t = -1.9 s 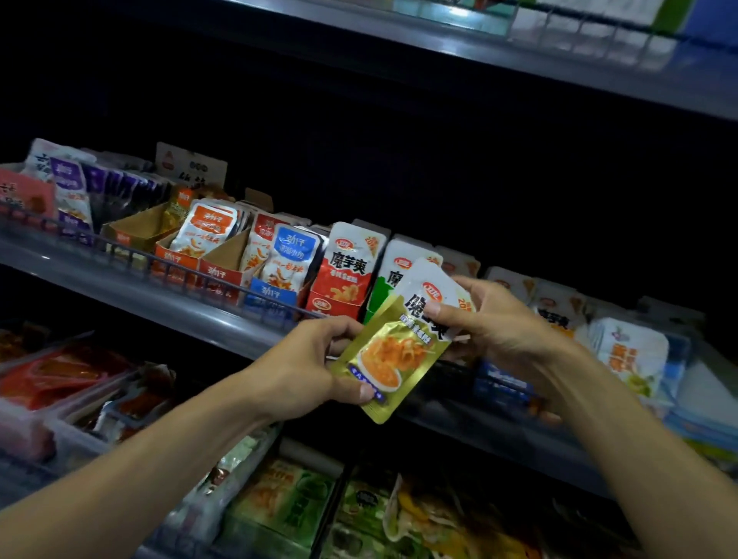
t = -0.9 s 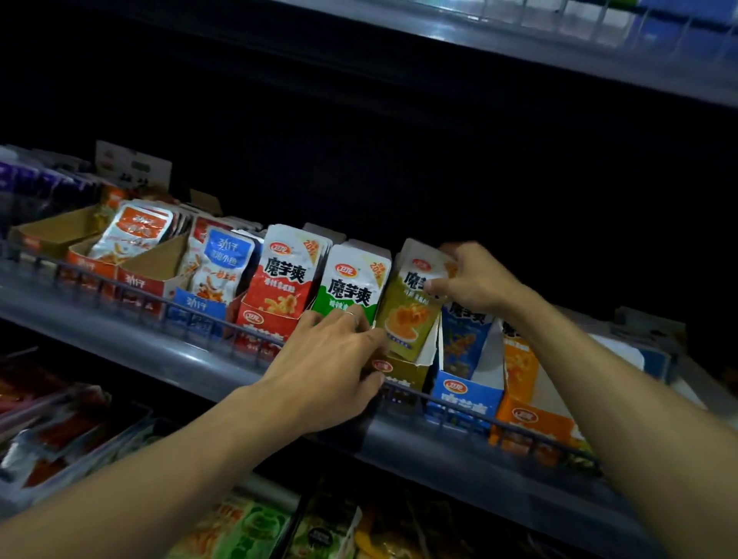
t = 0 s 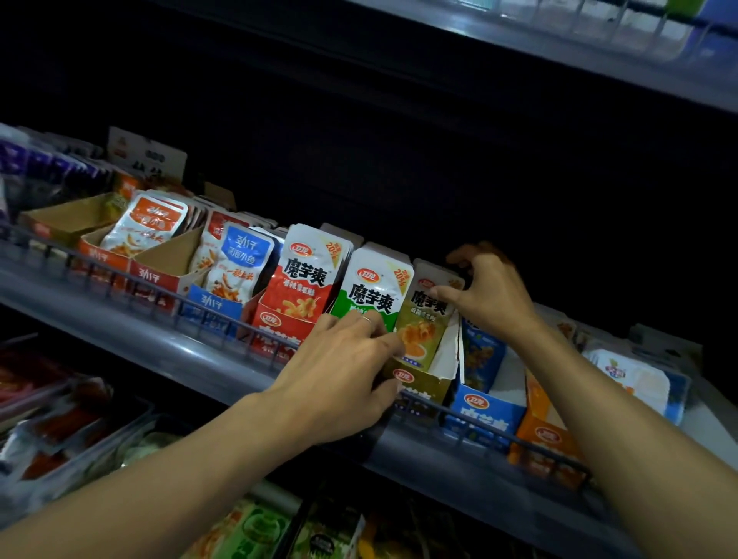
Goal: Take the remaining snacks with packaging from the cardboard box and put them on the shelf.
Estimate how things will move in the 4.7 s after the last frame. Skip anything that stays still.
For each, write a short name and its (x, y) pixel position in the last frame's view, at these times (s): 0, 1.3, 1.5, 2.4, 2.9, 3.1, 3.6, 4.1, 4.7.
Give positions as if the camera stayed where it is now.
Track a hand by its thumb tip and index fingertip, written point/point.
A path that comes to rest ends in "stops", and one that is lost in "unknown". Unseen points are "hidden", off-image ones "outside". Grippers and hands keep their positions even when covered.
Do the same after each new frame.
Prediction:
right hand: (426, 288)/(448, 256) outside outside outside outside unknown

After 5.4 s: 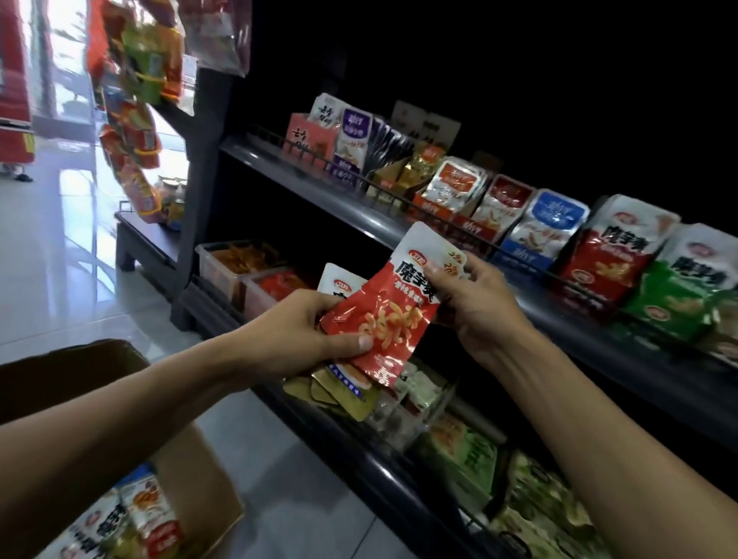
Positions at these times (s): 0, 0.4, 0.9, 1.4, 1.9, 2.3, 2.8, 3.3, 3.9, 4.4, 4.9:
bunch of gold snack packets: (343, 375) (526, 388) (646, 410) (584, 349) (580, 291) (559, 299) (561, 297) (565, 296) (567, 293) (562, 291) (560, 288)
red snack packets: (395, 303) (532, 299) (624, 317) (610, 287) (713, 225) (679, 206) (628, 226) (622, 232) (610, 237) (633, 212) (635, 227)
left hand: (374, 342)/(369, 334) (505, 328)/(501, 339) (622, 354)/(627, 363) (597, 322)/(598, 317) (599, 313)/(612, 279) (562, 326)/(595, 254) (561, 320)/(596, 260) (563, 318)/(597, 262) (568, 315)/(603, 260) (559, 312)/(596, 259) (555, 313)/(594, 254)
right hand: (423, 263)/(424, 257) (564, 262)/(561, 242) (643, 269)/(668, 262) (631, 250)/(643, 237) (716, 222)/outside (678, 202)/(713, 180) (620, 224)/(643, 191) (659, 189)/(660, 193) (645, 211)/(643, 211) (669, 156)/(673, 153) (690, 176)/(673, 172)

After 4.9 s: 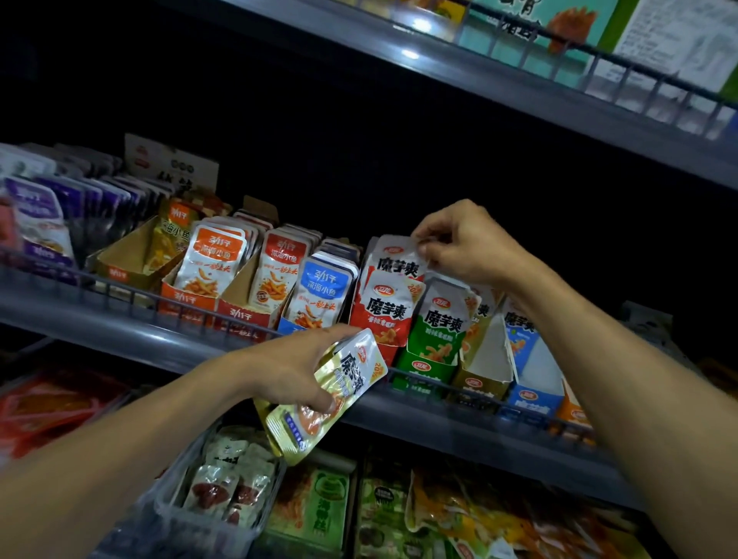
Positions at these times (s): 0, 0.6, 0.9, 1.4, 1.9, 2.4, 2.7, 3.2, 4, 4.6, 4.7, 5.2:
bunch of gold snack packets: (327, 394) (327, 396) (327, 396) (329, 392) (327, 392) (333, 411) (387, 480) outside outside outside outside outside
left hand: (334, 409)/(364, 324) (335, 410)/(363, 324) (333, 411)/(362, 324) (336, 406)/(364, 320) (334, 407)/(360, 320) (342, 430)/(358, 377) (396, 499)/(412, 446) outside outside outside outside outside/(468, 545)
right hand: (419, 244)/(406, 242) (427, 250)/(415, 249) (413, 268)/(406, 268) (406, 247)/(400, 253) (401, 251)/(392, 256) (402, 289)/(415, 294) (403, 437)/(418, 426) outside outside outside outside outside/(496, 550)

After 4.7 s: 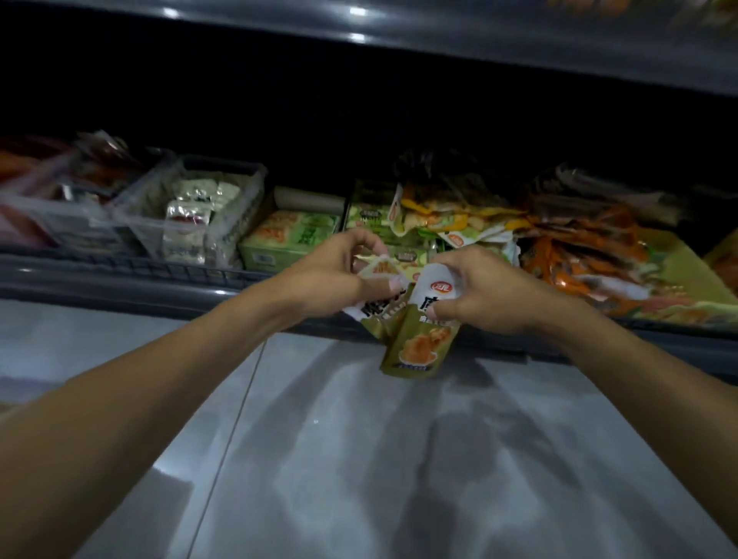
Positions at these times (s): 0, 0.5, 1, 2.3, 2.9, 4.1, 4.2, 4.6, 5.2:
bunch of gold snack packets: (422, 323) (441, 141) outside outside outside hidden hidden hidden hidden
gold snack packet: (381, 300) (420, 67) hidden hidden hidden hidden hidden hidden hidden
left hand: (401, 287)/(389, 261) (418, 187)/(414, 149) (441, 34)/outside outside outside outside outside outside outside
right hand: (420, 312)/(432, 295) (441, 154)/(445, 135) outside outside outside outside outside outside outside

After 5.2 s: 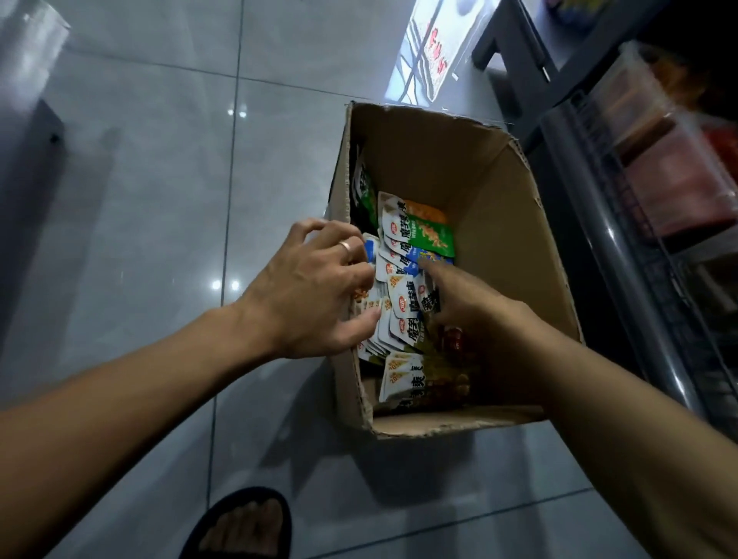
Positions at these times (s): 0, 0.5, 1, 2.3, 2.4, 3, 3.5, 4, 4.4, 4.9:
blue snack packet: (417, 263) (417, 266) (443, 198) (401, 159) (409, 144) outside hidden hidden hidden hidden
gold snack packet: (417, 297) (424, 293) (451, 251) (414, 204) (429, 188) outside hidden hidden hidden hidden
pair of gold snack packets: hidden hidden (417, 333) (451, 279) (476, 265) outside hidden hidden hidden hidden
left hand: (381, 311)/(355, 298) (382, 308)/(364, 294) (447, 255)/(429, 206) (409, 207)/(387, 172) (419, 193)/(401, 167) outside unknown
right hand: (428, 326)/(417, 259) (435, 302)/(427, 286) (461, 228)/(447, 217) (456, 255)/(455, 248) (487, 244)/(487, 237) outside unknown

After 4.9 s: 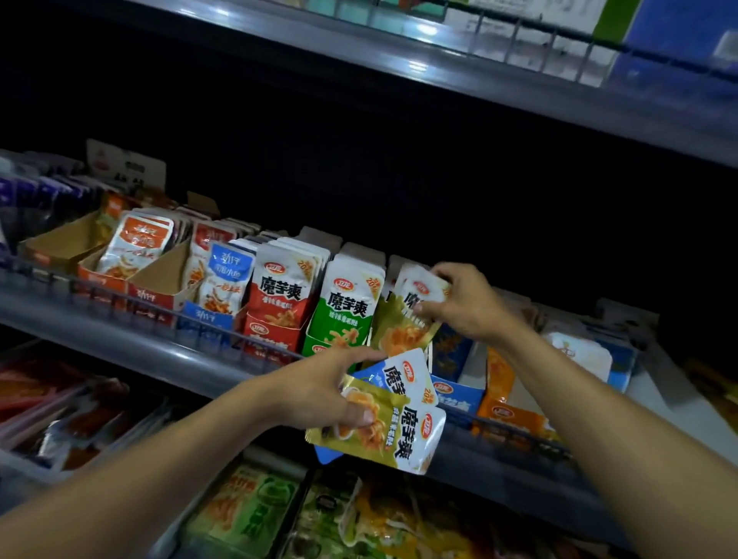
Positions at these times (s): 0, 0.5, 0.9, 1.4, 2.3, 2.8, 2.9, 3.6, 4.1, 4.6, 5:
blue snack packet: (392, 378) (390, 376) (386, 346) (383, 329) (368, 383) (361, 386) (364, 387) (496, 317) (462, 325) (456, 331) (458, 344)
gold snack packet: (378, 425) (374, 423) (387, 397) (404, 369) (418, 302) (406, 304) (405, 306) stops
pair of gold snack packets: (409, 311) (400, 311) (408, 293) (408, 293) hidden hidden hidden hidden hidden hidden hidden
left hand: (371, 415)/(389, 351) (367, 412)/(388, 353) (378, 394)/(378, 362) (397, 375)/(381, 350) (372, 404)/(372, 363) (365, 405)/(362, 371) (366, 409)/(363, 376) (438, 366)/(426, 330) (448, 399)/(448, 364) (442, 398)/(452, 355) (424, 382)/(426, 361)
right hand: (411, 310)/(423, 295) (403, 304)/(420, 290) (440, 284)/(449, 292) (434, 338)/(434, 319) (426, 271)/(422, 267) (413, 304)/(419, 287) (411, 308)/(423, 277) (514, 296)/(519, 286) (467, 295)/(469, 274) (459, 306)/(466, 286) (425, 282)/(431, 267)

